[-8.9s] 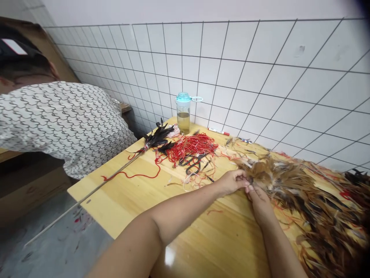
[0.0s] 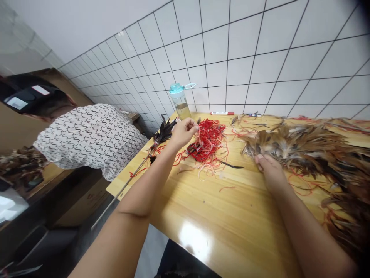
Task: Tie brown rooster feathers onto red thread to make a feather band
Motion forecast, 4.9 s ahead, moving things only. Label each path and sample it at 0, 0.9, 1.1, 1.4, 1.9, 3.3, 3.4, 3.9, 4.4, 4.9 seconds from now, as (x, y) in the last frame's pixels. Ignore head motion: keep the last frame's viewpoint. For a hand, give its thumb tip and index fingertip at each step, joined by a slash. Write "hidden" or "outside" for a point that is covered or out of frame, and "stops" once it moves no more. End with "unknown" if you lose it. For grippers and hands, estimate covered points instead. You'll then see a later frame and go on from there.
small bunch of brown feathers: (257, 144) (248, 148) (247, 148) (250, 146) (251, 145) (245, 149) (243, 149) (245, 160) (234, 157) (250, 148)
thin strand of thread: (199, 137) (236, 149) (237, 152) (241, 160) (240, 155) (240, 162) (243, 166) (242, 165) (233, 167) (243, 164)
left hand: (198, 127)/(197, 128) (237, 155)/(232, 160) (240, 161)/(237, 164) (239, 161)/(236, 163) (234, 154)/(231, 158) (240, 164)/(237, 167) (244, 169)/(239, 171) (243, 166)/(239, 169) (237, 160)/(233, 163) (244, 164)/(242, 167)
right hand: (257, 155)/(258, 164) (244, 161)/(246, 167) (243, 161)/(244, 169) (246, 159)/(246, 167) (247, 156)/(248, 165) (244, 162)/(243, 167) (247, 163)/(244, 167) (245, 170)/(241, 172) (237, 164)/(239, 173) (242, 162)/(248, 166)

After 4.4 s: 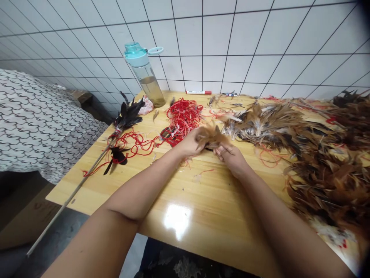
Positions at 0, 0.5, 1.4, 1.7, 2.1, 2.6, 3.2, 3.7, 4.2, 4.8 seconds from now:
small bunch of brown feathers: (213, 138) (229, 127) (227, 129) stops
thin strand of thread: (212, 149) (222, 145) stops
left hand: (216, 141)/(212, 145) (223, 144)/(221, 148) (225, 144)/(220, 142) (222, 145)/(223, 143) (224, 150)/(226, 143) (225, 148)/(224, 144) (223, 149)/(224, 142) (223, 143)/(220, 143) (223, 141)/(222, 140) (224, 144)/(222, 143)
right hand: (216, 146)/(217, 155) (221, 143)/(227, 146) (218, 147)/(221, 146) (216, 147)/(221, 147) (216, 143)/(221, 145) (214, 144)/(218, 144) (215, 142)/(220, 146) (215, 142)/(219, 149) (218, 141)/(221, 149) (219, 140)/(222, 149)

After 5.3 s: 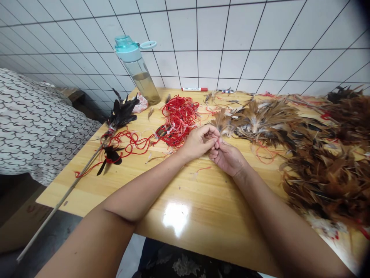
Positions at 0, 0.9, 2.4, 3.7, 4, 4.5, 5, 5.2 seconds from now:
small bunch of brown feathers: (222, 124) (221, 124) (226, 124) (223, 133) stops
thin strand of thread: (219, 141) (218, 141) (216, 141) (215, 141) stops
left hand: (218, 140)/(219, 137) (215, 137)/(217, 139) (217, 138)/(213, 136) (212, 141)/(213, 141) (208, 139)/(209, 141) (204, 139)/(205, 140) (213, 138)/(208, 138) (216, 138)/(210, 139)
right hand: (214, 136)/(217, 145) (213, 138)/(216, 148) (212, 133)/(215, 154) (218, 142)/(216, 143) (220, 143)/(218, 144) (222, 144)/(220, 147) (214, 147)/(217, 145) (216, 146)/(217, 145)

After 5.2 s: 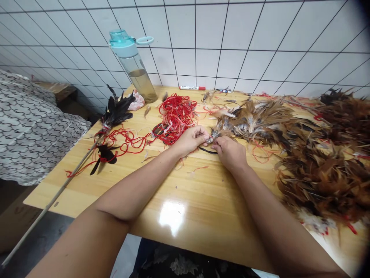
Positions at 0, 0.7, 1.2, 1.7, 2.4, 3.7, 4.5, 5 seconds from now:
small bunch of brown feathers: (220, 130) (220, 130) (219, 130) (220, 126) (230, 129) (330, 217) (359, 225) (359, 225)
thin strand of thread: (210, 141) (211, 142) (211, 141) (214, 138) (217, 137) (211, 136) (210, 130) (207, 132)
left hand: (213, 138)/(207, 138) (212, 136)/(207, 137) (209, 137)/(207, 138) (209, 137)/(210, 139) (211, 138)/(212, 137) (206, 139)/(208, 141) (207, 134)/(207, 135) (204, 131)/(204, 132)
right hand: (214, 145)/(215, 144) (220, 145)/(216, 147) (224, 146)/(220, 146) (218, 138)/(216, 143) (222, 138)/(226, 144) (351, 229)/(354, 228) (221, 161)/(230, 167) (212, 151)/(221, 159)

